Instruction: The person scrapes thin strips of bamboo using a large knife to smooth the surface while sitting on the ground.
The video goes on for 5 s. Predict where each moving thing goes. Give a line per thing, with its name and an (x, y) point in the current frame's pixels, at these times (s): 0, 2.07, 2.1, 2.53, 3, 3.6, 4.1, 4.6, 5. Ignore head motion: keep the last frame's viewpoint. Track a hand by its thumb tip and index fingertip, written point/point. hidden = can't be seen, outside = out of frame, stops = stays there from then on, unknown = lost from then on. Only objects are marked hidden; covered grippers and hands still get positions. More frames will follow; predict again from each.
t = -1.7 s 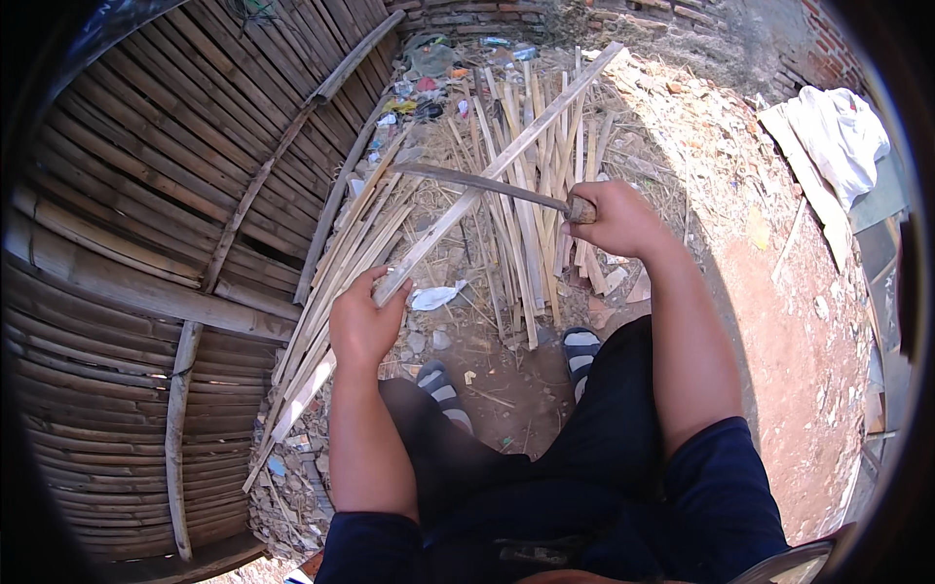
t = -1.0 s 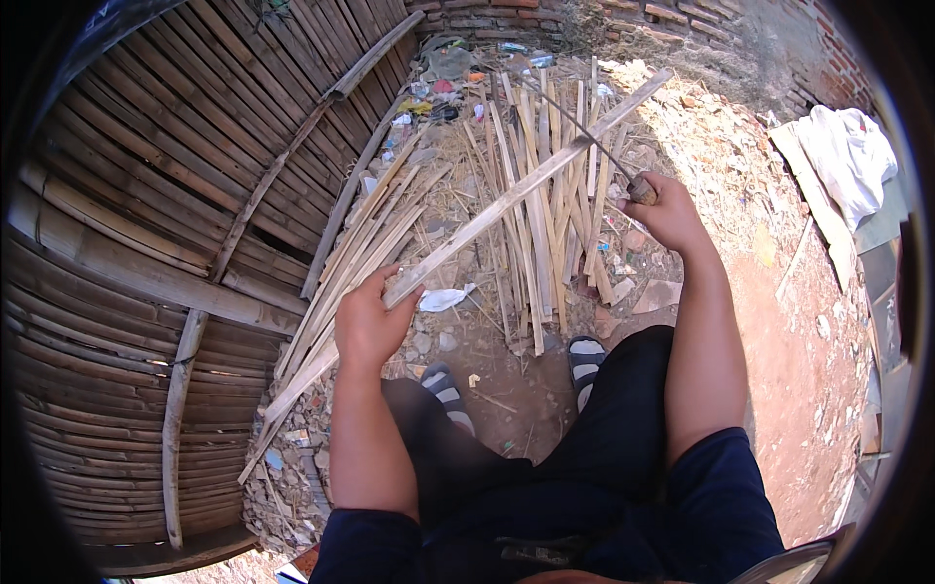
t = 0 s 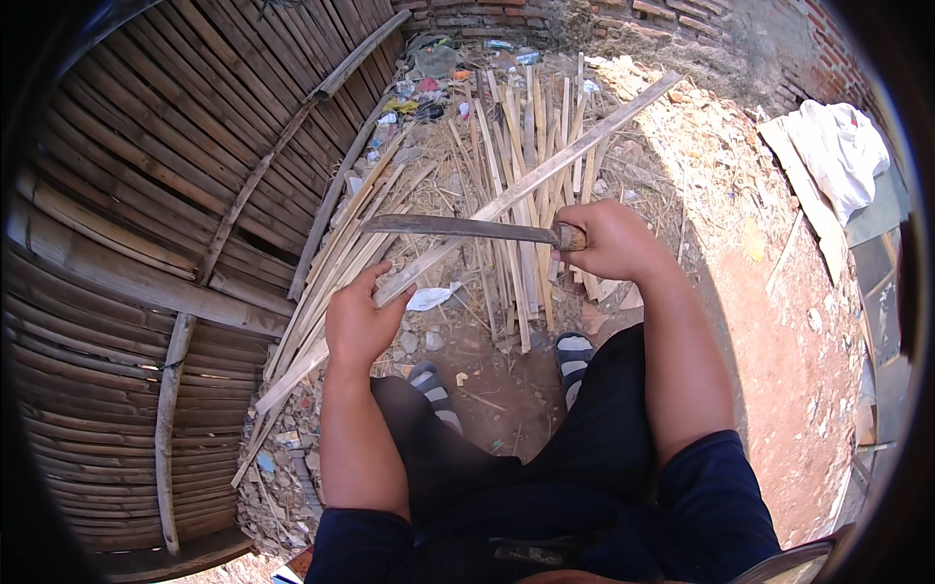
large knife with wooden handle: (479, 229) (534, 180) (551, 158) (460, 258) (530, 166) (525, 167) (576, 134) (461, 241) (527, 179)
long pale bamboo strip: (453, 242) (445, 241) (444, 239) (451, 238) (441, 237) (442, 242) (433, 240) (461, 230) (446, 242)
right hand: (563, 256)/(575, 236) (573, 230)/(584, 213) (580, 221)/(591, 206) (549, 268)/(561, 249) (584, 226)/(596, 213) (579, 223)/(588, 209) (601, 202)/(613, 191) (554, 257)/(563, 236) (587, 231)/(594, 210)

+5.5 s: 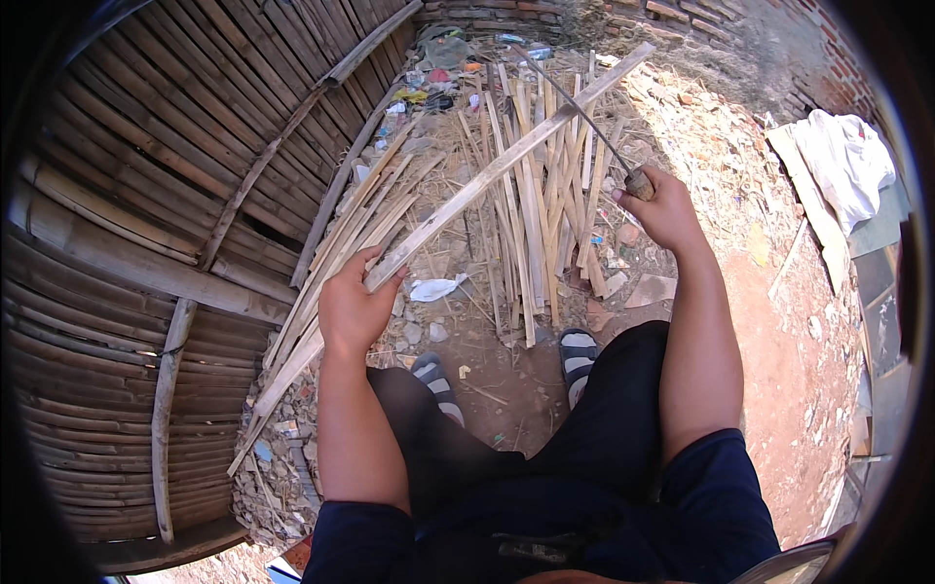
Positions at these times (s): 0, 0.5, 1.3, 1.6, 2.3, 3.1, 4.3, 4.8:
large knife with wooden handle: (593, 127) (507, 193) (583, 130) (514, 191) (506, 198) (462, 257) (474, 235) (575, 131)
long pale bamboo strip: (435, 223) (450, 227) (449, 229) (459, 233) (457, 231) (464, 235) (482, 222) (453, 229)
left hand: (402, 272)/(376, 251) (409, 279)/(383, 253) (412, 278)/(383, 247) (421, 280)/(393, 250) (421, 277)/(393, 249) (421, 285)/(393, 255) (427, 282)/(399, 248) (417, 279)/(386, 248)
right hand: (612, 200)/(625, 189) (575, 237)/(584, 217) (611, 203)/(625, 192) (576, 238)/(590, 220) (571, 242)/(581, 223) (553, 267)/(562, 247) (559, 258)/(566, 237) (609, 205)/(624, 195)

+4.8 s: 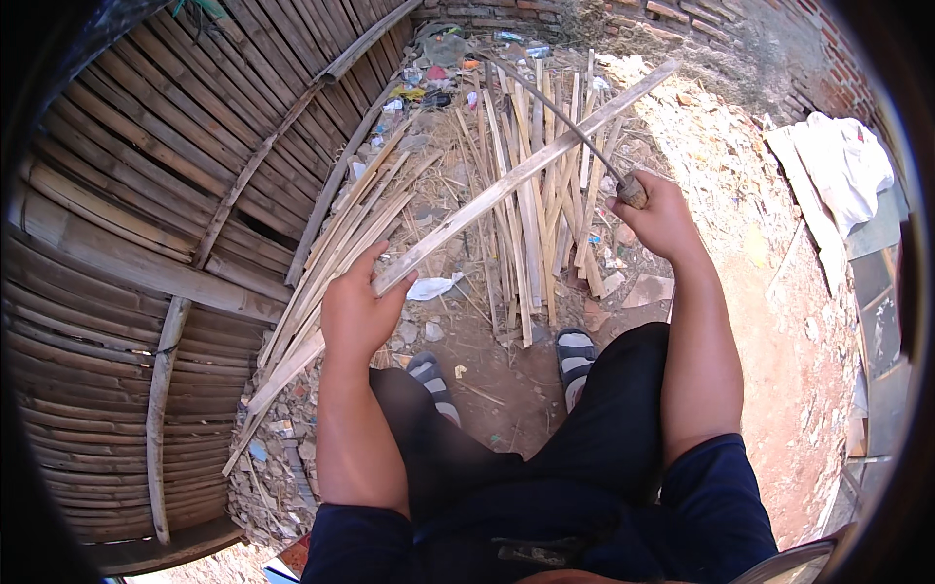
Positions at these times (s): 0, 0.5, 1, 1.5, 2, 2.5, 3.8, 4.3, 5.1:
large knife with wooden handle: (576, 130) (589, 125) (470, 230) (496, 207) (591, 129) (588, 132) (609, 119) (525, 169) (606, 113)
left hand: (413, 279)/(382, 247) (398, 277)/(369, 250) (411, 281)/(380, 251) (416, 279)/(384, 248) (403, 277)/(375, 248) (392, 281)/(367, 249) (397, 283)/(369, 251) (404, 283)/(376, 250) (398, 277)/(372, 251)
right hand: (609, 205)/(624, 195) (609, 200)/(622, 192) (558, 250)/(567, 233) (572, 245)/(581, 225) (611, 204)/(626, 193) (606, 207)/(615, 194) (614, 199)/(624, 189) (580, 226)/(593, 212) (608, 194)/(620, 187)

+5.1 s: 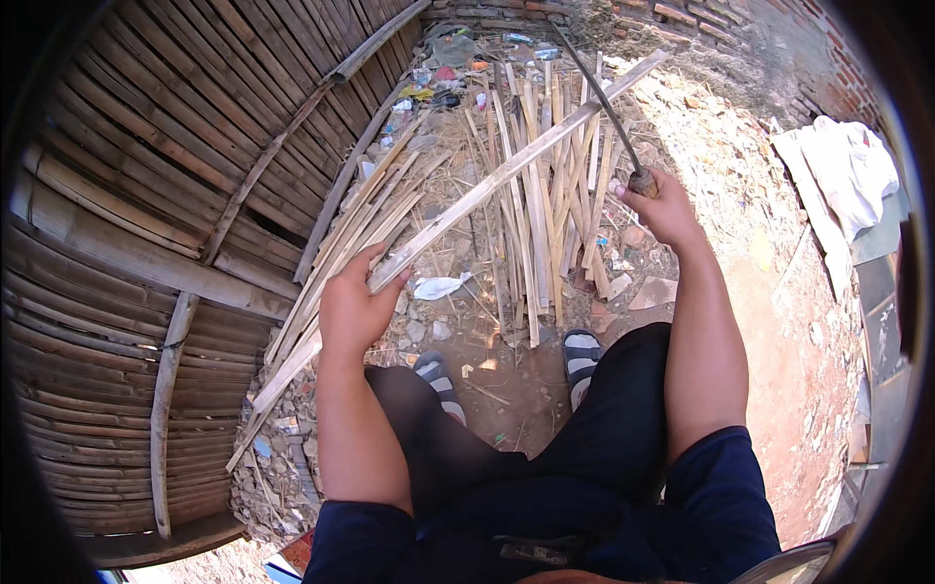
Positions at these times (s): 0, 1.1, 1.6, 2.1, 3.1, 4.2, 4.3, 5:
large knife with wooden handle: (612, 115) (627, 111) (664, 103) (585, 123) (440, 205) (485, 191) (456, 218) (520, 186)
long pale bamboo strip: (440, 225) (449, 247) (493, 238) (455, 240) (442, 231) (443, 237) (446, 238) (438, 236)
left hand: (406, 276)/(380, 250) (405, 302)/(375, 264) (435, 278)/(413, 230) (399, 286)/(381, 265) (421, 269)/(415, 256) (401, 283)/(386, 243) (402, 282)/(385, 241) (398, 281)/(385, 252)
right hand: (614, 196)/(625, 189) (607, 180)/(606, 179) (619, 156)/(608, 158) (599, 202)/(609, 191) (522, 239)/(538, 226) (550, 241)/(562, 228) (541, 254)/(550, 235) (575, 237)/(590, 221)

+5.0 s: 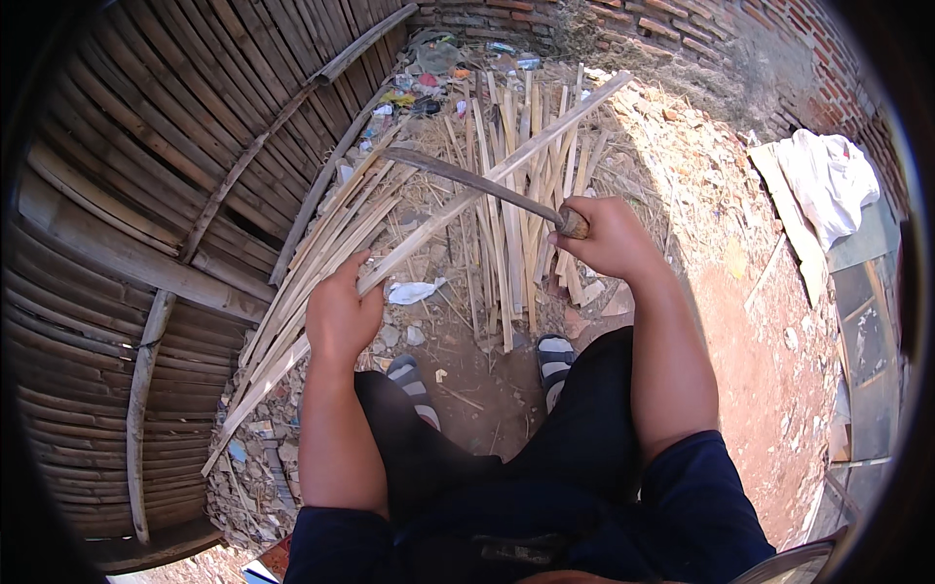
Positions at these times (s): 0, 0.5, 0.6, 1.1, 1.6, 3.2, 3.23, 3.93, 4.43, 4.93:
large knife with wooden handle: (500, 191) (526, 164) (476, 205) (512, 171) (514, 157) (446, 240) (458, 220) (543, 146) (481, 186) (438, 248)
right hand: (552, 242)/(567, 227) (568, 227)/(585, 218) (546, 252)/(560, 235) (557, 232)/(573, 219) (555, 223)/(575, 208) (531, 259)/(547, 244) (537, 251)/(553, 237) (575, 215)/(586, 203) (551, 237)/(559, 222) (527, 265)/(541, 247)

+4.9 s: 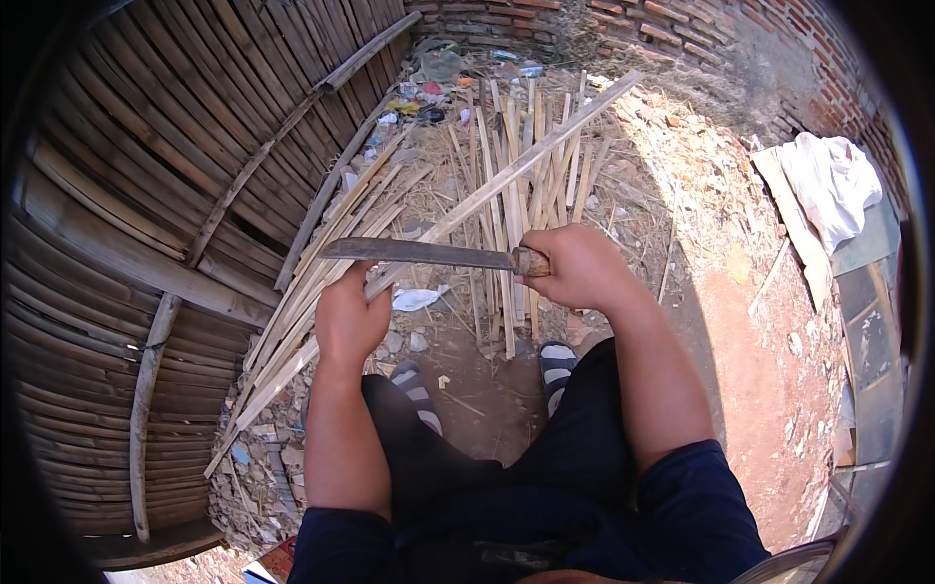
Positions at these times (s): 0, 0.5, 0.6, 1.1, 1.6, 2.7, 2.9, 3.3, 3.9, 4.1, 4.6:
large knife with wooden handle: (441, 254) (455, 233) (434, 263) (460, 236) (523, 174) (557, 148) (465, 223) (559, 150) (553, 161) (462, 242) (519, 191)
long pale bamboo strip: (432, 235) (419, 245) (428, 238) (417, 245) (417, 239) (414, 236) (425, 237) (411, 239) (410, 239) (421, 251) (422, 240)
right hand: (529, 272)/(544, 255) (535, 265)/(552, 249) (522, 275)/(542, 258) (539, 269)/(554, 250) (567, 237)/(583, 227) (576, 220)/(590, 215) (538, 264)/(555, 248) (577, 222)/(591, 214) (576, 227)/(592, 222) (538, 276)/(552, 256) (561, 249)/(573, 233)

